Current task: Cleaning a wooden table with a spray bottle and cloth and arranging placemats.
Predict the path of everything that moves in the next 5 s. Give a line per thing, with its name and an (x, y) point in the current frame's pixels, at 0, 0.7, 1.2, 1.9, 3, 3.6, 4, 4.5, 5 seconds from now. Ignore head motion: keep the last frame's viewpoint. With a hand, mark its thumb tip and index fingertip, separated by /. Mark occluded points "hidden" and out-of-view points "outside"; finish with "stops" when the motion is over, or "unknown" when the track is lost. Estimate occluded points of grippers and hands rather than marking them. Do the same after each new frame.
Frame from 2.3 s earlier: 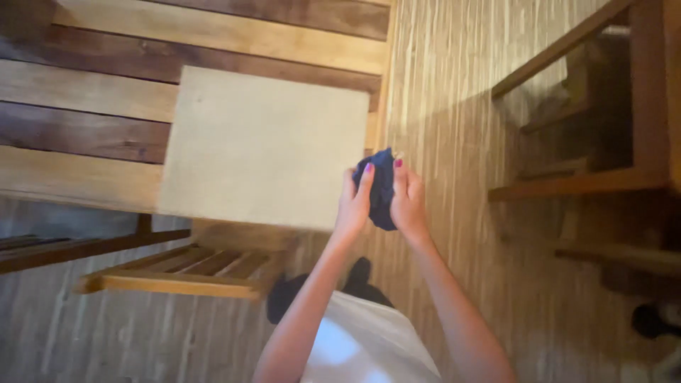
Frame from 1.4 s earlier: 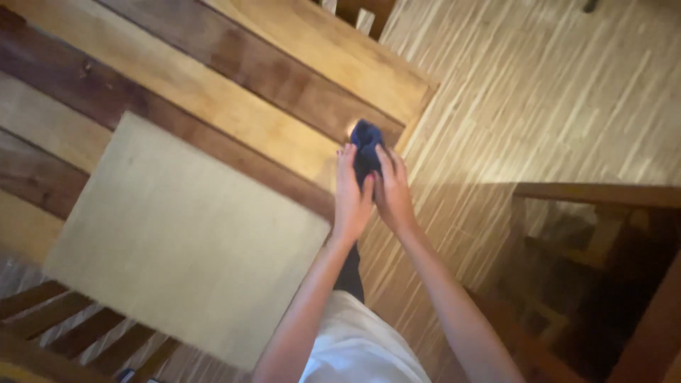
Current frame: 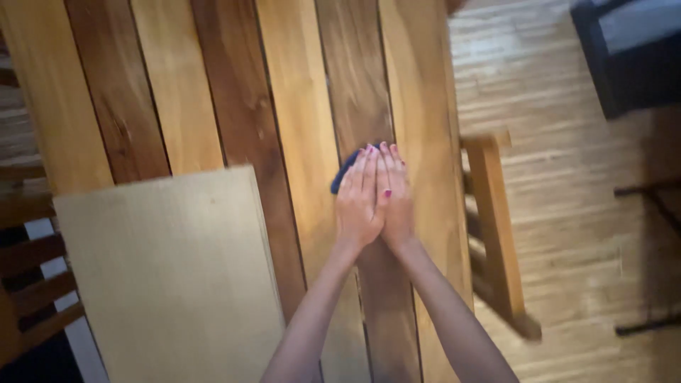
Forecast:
dark blue cloth: (362, 177) (359, 163) (390, 281) (433, 345) (420, 160) (440, 302) outside outside (310, 289)
left hand: (387, 188)/(372, 151) (389, 177)/(367, 142) (417, 295)/(400, 265) (461, 367)/(444, 332) (453, 177)/(433, 139) (471, 326)/(450, 291) outside/(460, 382) outside (328, 304)/(308, 273)
right hand: (373, 182)/(377, 153) (371, 170)/(374, 141) (401, 284)/(404, 260) (439, 353)/(450, 329) (431, 168)/(441, 142) (452, 311)/(459, 287) outside/(465, 373) outside/(377, 375) (321, 286)/(318, 263)

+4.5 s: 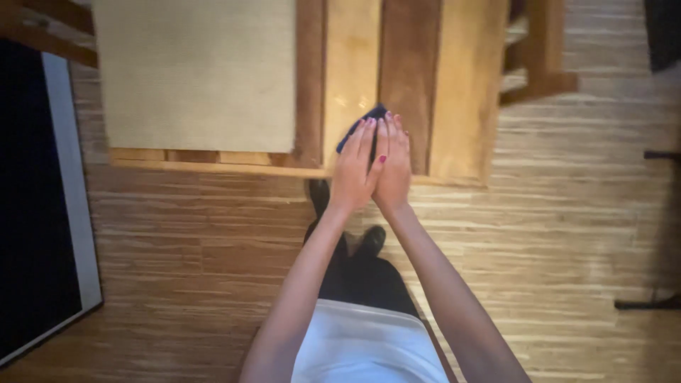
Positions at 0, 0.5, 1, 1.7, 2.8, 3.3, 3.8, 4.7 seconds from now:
dark blue cloth: (368, 138) outside outside outside (301, 105) outside outside (364, 82)
beige woven placemat: (197, 45) (197, 45) (197, 45) (197, 45) (193, 35) outside outside outside
left hand: (382, 155)/(371, 122) outside outside outside (316, 124)/(294, 91) (324, 3)/outside outside (336, 120)/(339, 97)
right hand: (371, 148)/(382, 119) outside outside outside (302, 108)/(307, 81) outside outside (369, 96)/(390, 67)

